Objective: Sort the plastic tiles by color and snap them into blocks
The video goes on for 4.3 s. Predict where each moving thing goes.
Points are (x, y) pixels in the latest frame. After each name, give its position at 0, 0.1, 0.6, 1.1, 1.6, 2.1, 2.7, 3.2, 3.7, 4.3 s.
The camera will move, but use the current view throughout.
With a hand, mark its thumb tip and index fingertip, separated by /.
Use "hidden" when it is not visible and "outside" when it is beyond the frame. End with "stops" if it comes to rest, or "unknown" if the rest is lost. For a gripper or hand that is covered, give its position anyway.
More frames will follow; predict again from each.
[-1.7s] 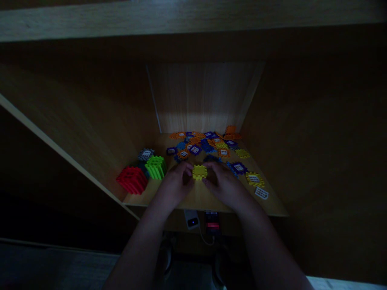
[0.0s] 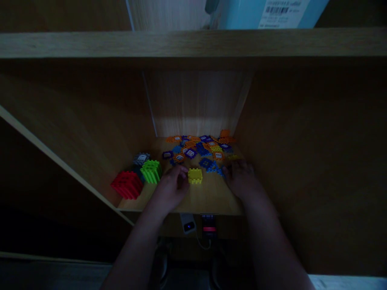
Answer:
yellow plastic tile: (233, 158) (233, 158) (233, 158) (233, 158) (233, 158) (230, 158) (227, 158) (225, 163) (222, 169) (217, 164)
right hand: (225, 168)/(231, 164) (225, 168)/(231, 163) (228, 165)/(226, 169) (227, 167)/(229, 165) (226, 168)/(228, 164) (222, 166)/(223, 160) (222, 168)/(222, 167) (223, 165)/(219, 167) (214, 171)/(223, 164) (215, 169)/(219, 160)

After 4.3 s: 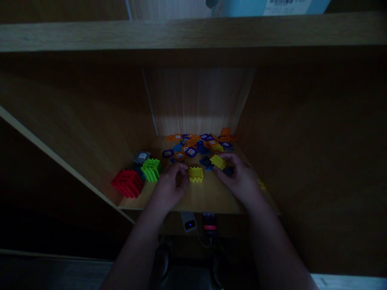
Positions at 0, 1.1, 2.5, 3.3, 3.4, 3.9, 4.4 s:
yellow plastic tile: (218, 162) (197, 175) (194, 179) stops
left hand: (186, 176)/(188, 170) (192, 178)/(196, 178) stops
right hand: (216, 168)/(219, 159) (205, 174)/(202, 172) (203, 175)/(201, 172) (204, 176)/(200, 174) (203, 177)/(200, 175) (202, 178)/(199, 177) (201, 178)/(198, 178)

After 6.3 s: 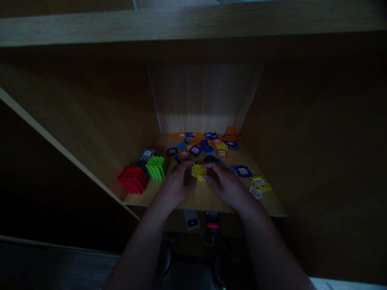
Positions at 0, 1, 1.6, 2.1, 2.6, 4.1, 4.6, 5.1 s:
right hand: (206, 176)/(202, 169) (205, 178)/(202, 167) (203, 180)/(202, 167) (204, 179)/(202, 167) (204, 178)/(202, 167) (228, 150)/(232, 149) (225, 155)/(229, 150) unknown

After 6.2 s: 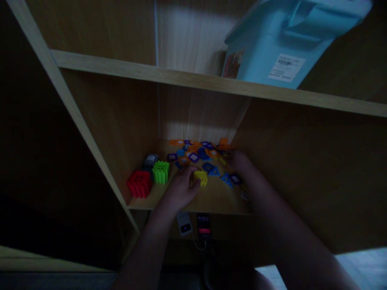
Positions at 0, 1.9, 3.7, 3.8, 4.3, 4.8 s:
yellow plastic tile: hidden hidden hidden (224, 160) (219, 167) (220, 166)

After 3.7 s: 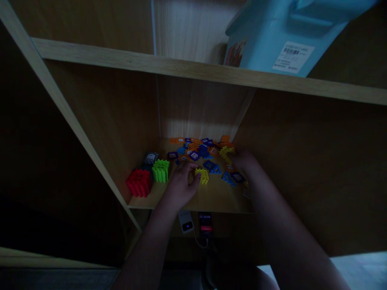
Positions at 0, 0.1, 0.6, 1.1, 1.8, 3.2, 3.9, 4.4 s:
yellow plastic tile: hidden (225, 157) (220, 165) (220, 164) (227, 163) (205, 174) stops
yellow plastic tile: hidden (226, 164) (226, 166) (225, 169) hidden (234, 168) stops
left hand: (198, 174)/(199, 169) (198, 174)/(199, 169) (197, 174)/(199, 169) (197, 174)/(199, 169) (198, 174)/(199, 168) (200, 177)/(202, 174) (199, 177)/(205, 176) (202, 178)/(205, 177)

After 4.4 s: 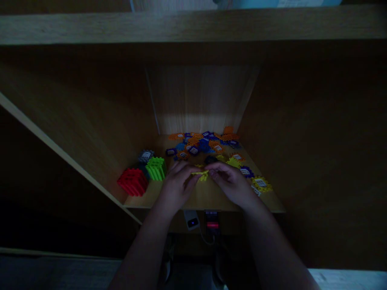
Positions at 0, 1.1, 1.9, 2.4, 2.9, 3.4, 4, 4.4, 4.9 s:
yellow plastic tile: (234, 162) (234, 162) (234, 162) (234, 162) (234, 161) (234, 160) (207, 178) (205, 174) (199, 173)
left hand: (199, 175)/(202, 173) (203, 183)/(198, 159) (197, 178)/(195, 162) (197, 177)/(195, 162) (199, 178)/(196, 162) (196, 170)/(193, 159) (200, 177)/(206, 171) (197, 175)/(202, 174) (196, 175)/(201, 173)
right hand: (209, 172)/(205, 171) (207, 172)/(207, 165) (206, 174)/(204, 167) (205, 175)/(203, 167) (222, 165)/(219, 161) (241, 160)/(240, 157) (209, 170)/(208, 170) (212, 164)/(211, 168) (202, 174)/(202, 168)

